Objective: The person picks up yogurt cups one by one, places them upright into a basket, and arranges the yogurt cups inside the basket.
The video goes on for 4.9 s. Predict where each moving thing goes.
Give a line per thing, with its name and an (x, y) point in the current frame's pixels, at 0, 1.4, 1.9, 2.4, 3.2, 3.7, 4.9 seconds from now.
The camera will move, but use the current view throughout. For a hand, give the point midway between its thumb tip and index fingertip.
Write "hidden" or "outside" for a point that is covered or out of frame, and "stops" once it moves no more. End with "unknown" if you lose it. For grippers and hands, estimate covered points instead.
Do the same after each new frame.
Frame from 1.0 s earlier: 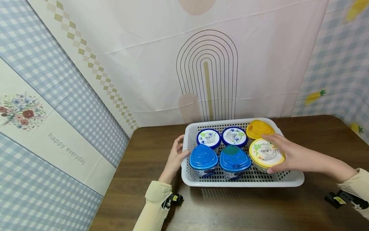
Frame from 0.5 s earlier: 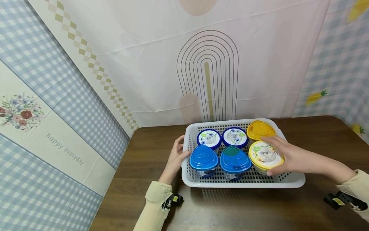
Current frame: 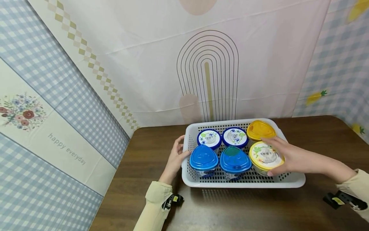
right hand: (264, 155) (260, 158) (259, 157) (259, 158) (261, 159) (262, 159) (285, 145)

